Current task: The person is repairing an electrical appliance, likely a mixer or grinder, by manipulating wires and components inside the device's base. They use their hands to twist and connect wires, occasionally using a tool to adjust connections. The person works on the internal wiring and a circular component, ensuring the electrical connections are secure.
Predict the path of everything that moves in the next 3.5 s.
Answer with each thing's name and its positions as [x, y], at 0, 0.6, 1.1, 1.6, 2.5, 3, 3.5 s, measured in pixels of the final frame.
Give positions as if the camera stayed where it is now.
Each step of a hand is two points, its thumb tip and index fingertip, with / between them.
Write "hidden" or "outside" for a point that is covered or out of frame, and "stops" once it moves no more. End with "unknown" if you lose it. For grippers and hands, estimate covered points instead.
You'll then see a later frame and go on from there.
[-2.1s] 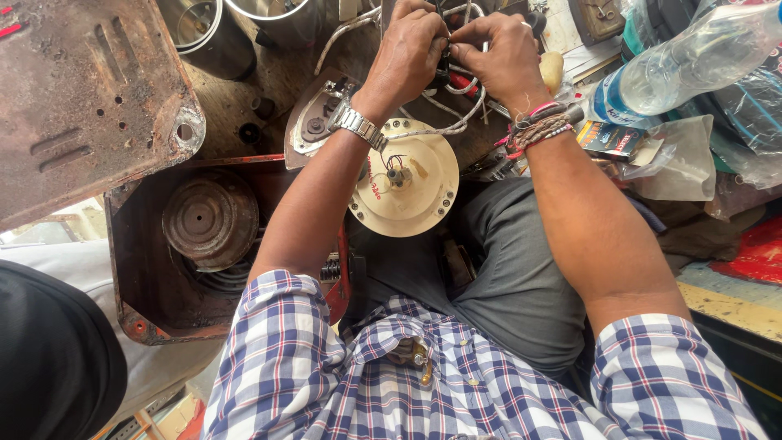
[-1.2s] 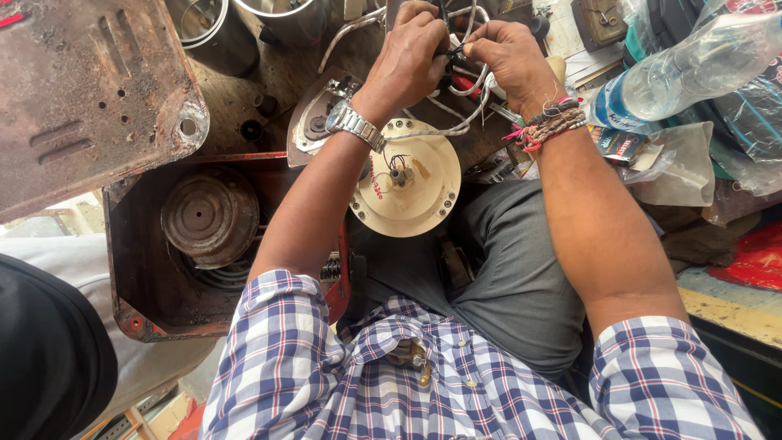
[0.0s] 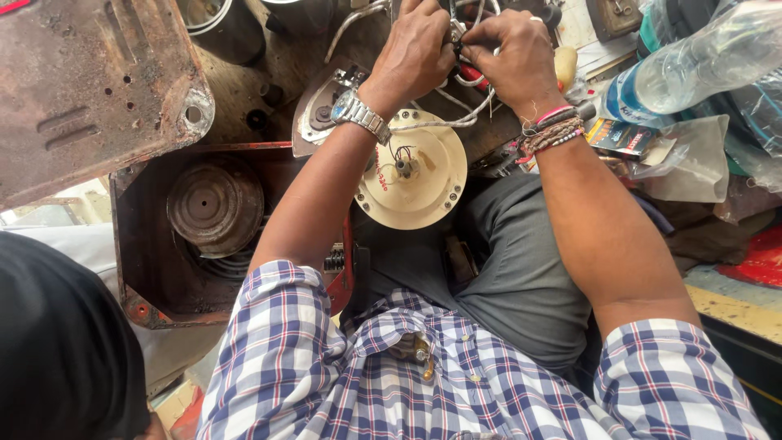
cream round fan motor: [409, 170] [409, 170] [409, 170] [409, 170] [409, 170] [412, 171] [409, 194]
wooden switchboard with wires: [437, 17] [442, 17] [446, 17] [448, 17] [443, 24] [412, 59] [412, 59]
left hand: [446, 43]/[441, 36] [447, 44]/[441, 37] [439, 46]/[439, 40] [440, 52]/[442, 47] [436, 40]/outside [377, 174]/[374, 135] [356, 171]/[376, 145]
right hand: [468, 53]/[470, 38] [463, 45]/[466, 32] [464, 51]/[462, 39] [463, 61]/[463, 46] [460, 34]/[466, 30] [456, 74]/[450, 60] [393, 151]/[378, 133]

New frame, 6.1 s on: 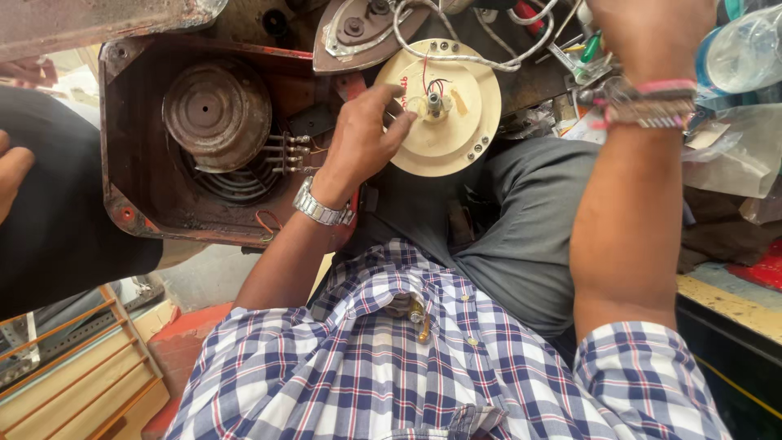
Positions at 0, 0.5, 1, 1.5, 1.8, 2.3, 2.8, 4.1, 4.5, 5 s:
cream round fan motor: [437, 108] [446, 121] stops
white braided cord: [470, 59] [470, 59] [470, 59] [470, 59] [476, 65] [462, 61] [465, 53] [443, 22] stops
left hand: [410, 114]/[402, 92] [406, 95]/[411, 81] [410, 82]/[424, 78] [422, 79]/[427, 77] [425, 80]/[425, 71] [408, 75]/[405, 60] [451, 41]/[451, 24] [450, 75]/[452, 73] [456, 78]/[453, 72] [459, 88]/[453, 80]

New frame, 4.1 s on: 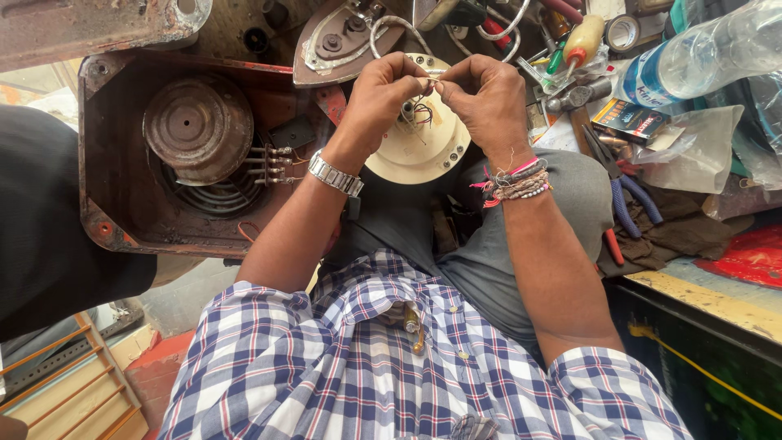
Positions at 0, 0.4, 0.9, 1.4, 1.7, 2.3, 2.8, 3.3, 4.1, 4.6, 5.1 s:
left hand: [424, 82]/[427, 81] [430, 85]/[427, 79] [434, 95]/[428, 88] [430, 89]/[426, 81] [430, 89]/[425, 81] [429, 89]/[424, 80] [429, 90]/[425, 80] [419, 115]/[424, 98] [421, 103]/[422, 93] [421, 101]/[421, 88] [417, 105]/[420, 96]
right hand: [439, 84]/[445, 80] [444, 80]/[451, 76] [447, 79]/[452, 72] [443, 88]/[452, 79] [440, 84]/[449, 85] [437, 87]/[446, 85] [440, 92]/[451, 79] [443, 83]/[459, 87] [438, 115]/[446, 110] [437, 110]/[446, 104] [436, 101]/[440, 91]

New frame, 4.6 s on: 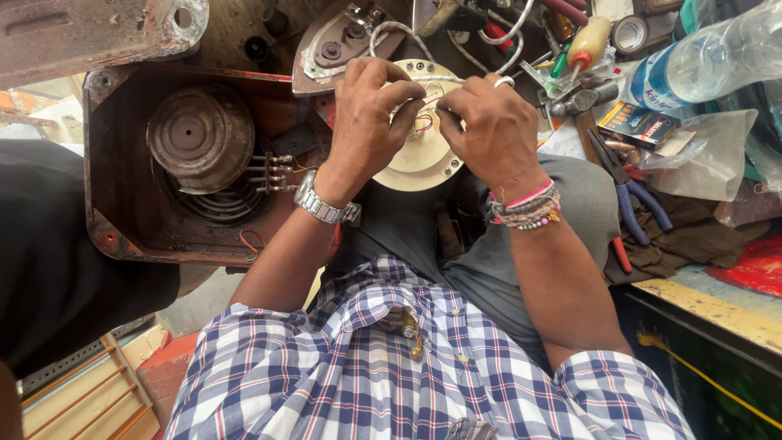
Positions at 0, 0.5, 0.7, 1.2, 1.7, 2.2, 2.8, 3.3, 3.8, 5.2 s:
left hand: [419, 106]/[419, 93] [415, 109]/[419, 100] [415, 109]/[419, 98] [421, 116]/[421, 107] [423, 111]/[422, 100] [422, 110]/[422, 98] [420, 110]/[423, 103] [419, 108]/[423, 102] [423, 113]/[424, 101] [401, 127]/[383, 66]
right hand: [434, 114]/[444, 108] [434, 106]/[437, 96] [435, 106]/[438, 98] [436, 103]/[453, 90] [440, 101]/[449, 80] [433, 108]/[433, 88] [441, 98]/[436, 115] [436, 108]/[446, 102] [435, 108]/[453, 111] [441, 88]/[450, 114]

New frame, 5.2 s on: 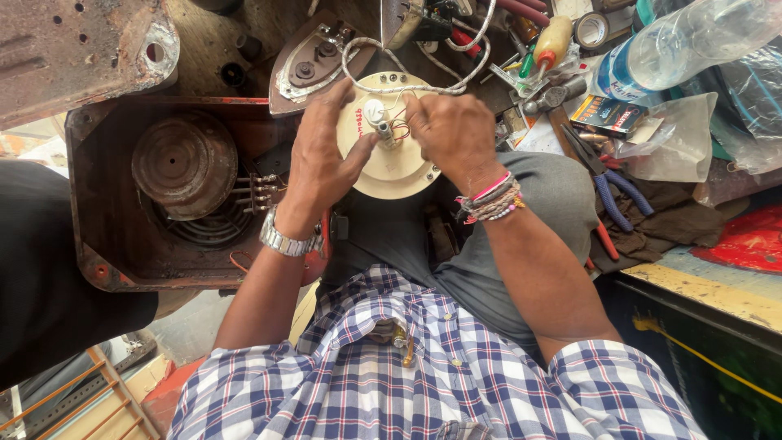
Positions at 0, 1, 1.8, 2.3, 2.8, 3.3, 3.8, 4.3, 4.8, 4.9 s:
cream round fan motor: [391, 136] [390, 135] [383, 144] [412, 191] [212, 126] [192, 133] [25, 99] hidden hidden hidden
wooden switchboard with wires: [413, 22] [413, 22] [413, 22] [413, 22] [413, 22] [413, 22] [413, 22] [408, 5] outside outside
white cylindrical capacitor: [374, 112] [374, 112] [380, 118] [432, 178] [137, 171] [153, 184] hidden hidden hidden hidden
left hand: [373, 138]/[348, 82] [398, 194]/[401, 188] [395, 194]/[396, 176] [391, 244]/[400, 215] [262, 230]/[257, 173] [255, 228]/[243, 205] [145, 209]/[160, 134] [410, 65]/[387, 2] outside outside
right hand: [408, 97]/[420, 121] [449, 58]/[453, 94] [411, 102]/[426, 56] [502, 33]/outside [476, 51]/[485, 19] [364, 175]/[360, 178] [380, 158]/[382, 131] unknown

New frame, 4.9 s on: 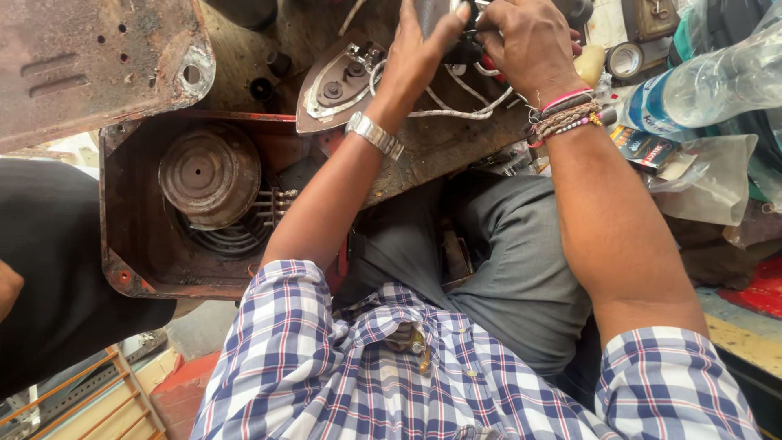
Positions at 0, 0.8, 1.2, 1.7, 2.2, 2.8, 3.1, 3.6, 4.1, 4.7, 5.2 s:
left hand: [459, 16]/outside [438, 54]/outside [447, 50]/outside [460, 59]/outside [462, 64]/outside [460, 58]/outside [454, 63]/outside [458, 66]/outside [458, 62]/[430, 5] [453, 45]/[417, 11] [453, 38]/[431, 18]
right hand: [482, 35]/[486, 30] [476, 63]/[491, 19] [479, 74]/[499, 5] [484, 58]/[502, 13] [480, 60]/[494, 10] [480, 59]/[504, 22] [477, 59]/[502, 20] [482, 55]/[504, 17] [474, 51]/[495, 17] [471, 47]/[490, 9] [473, 55]/[487, 65]

